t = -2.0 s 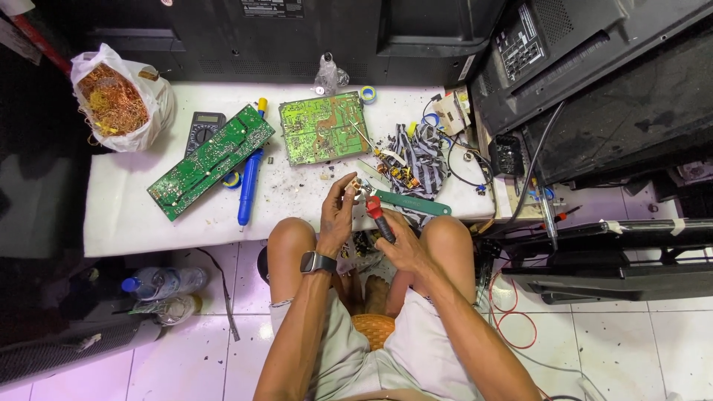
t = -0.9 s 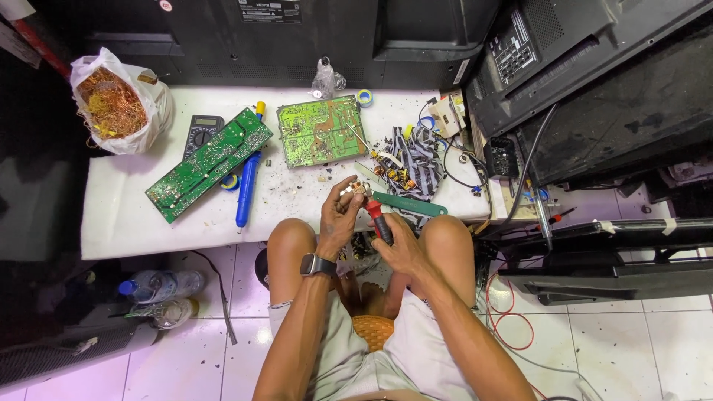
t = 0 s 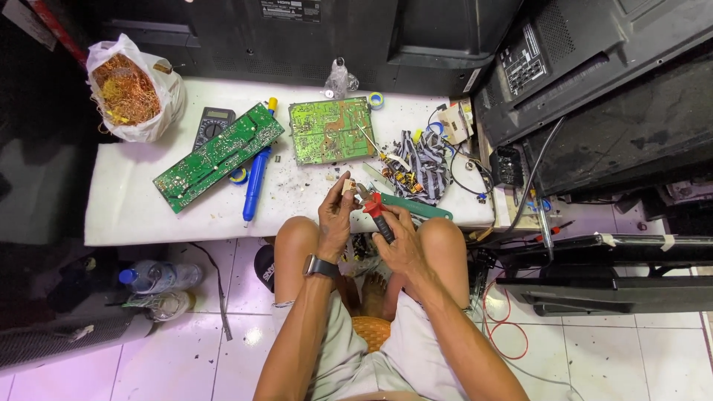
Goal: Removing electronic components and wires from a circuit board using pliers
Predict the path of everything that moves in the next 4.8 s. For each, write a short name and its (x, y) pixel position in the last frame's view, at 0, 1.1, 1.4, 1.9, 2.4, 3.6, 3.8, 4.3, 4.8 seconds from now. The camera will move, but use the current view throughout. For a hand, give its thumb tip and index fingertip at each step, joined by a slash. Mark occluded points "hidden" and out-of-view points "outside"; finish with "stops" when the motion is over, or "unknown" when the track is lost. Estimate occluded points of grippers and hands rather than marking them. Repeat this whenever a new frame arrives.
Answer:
left hand: (348, 192)/(345, 173) (336, 186)/(352, 181) (338, 183)/(344, 188) (326, 182)/(353, 184) (327, 183)/(346, 187) (342, 184)/(350, 198) (343, 181)/(354, 197) (340, 185)/(354, 196) (341, 184)/(357, 188)
right hand: (375, 232)/(376, 214) (378, 225)/(381, 209) (376, 226)/(379, 211) (375, 228)/(374, 216) (374, 234)/(373, 216) (371, 237)/(371, 220) (372, 238)/(372, 221) (376, 234)/(377, 233) (372, 237)/(375, 223)

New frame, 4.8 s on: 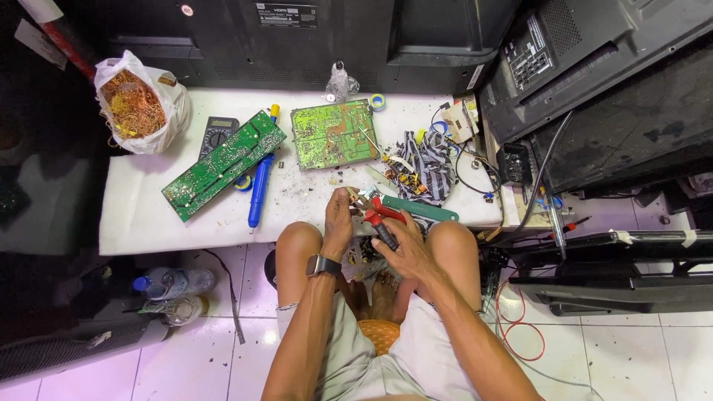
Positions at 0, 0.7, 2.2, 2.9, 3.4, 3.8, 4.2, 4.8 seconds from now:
left hand: (342, 188)/(359, 191) (352, 190)/(365, 194) (350, 191)/(358, 189) (351, 192)/(359, 192) (348, 193)/(359, 195) (346, 190)/(354, 188) (352, 189)/(355, 185) (365, 198)/(360, 184)
right hand: (374, 241)/(378, 226) (383, 244)/(384, 220) (379, 246)/(393, 202) (378, 249)/(382, 221) (385, 233)/(385, 215) (386, 230)/(386, 205) (382, 231)/(388, 199) (387, 229)/(393, 199)

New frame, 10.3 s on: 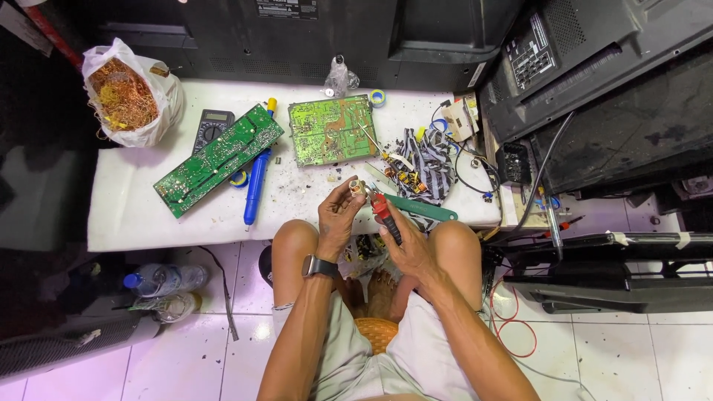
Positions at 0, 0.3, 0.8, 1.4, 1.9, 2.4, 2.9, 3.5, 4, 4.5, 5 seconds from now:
red and black cutting pliers: (381, 209) (381, 210) (382, 210) (387, 210) (386, 210) (392, 217) (392, 222) (386, 213) (389, 215) stops
left hand: (362, 197)/(353, 178) (362, 196)/(352, 176) (364, 198)/(353, 178) (352, 192)/(354, 177) (352, 192)/(352, 178) (364, 195)/(365, 185) (364, 195)/(366, 189) (350, 190)/(353, 184) stops
right hand: (384, 228)/(389, 199) (383, 228)/(387, 199) (384, 227)/(389, 200) (386, 227)/(393, 221) (387, 229)/(392, 217) (391, 235)/(395, 223) (392, 236)/(398, 233) stops

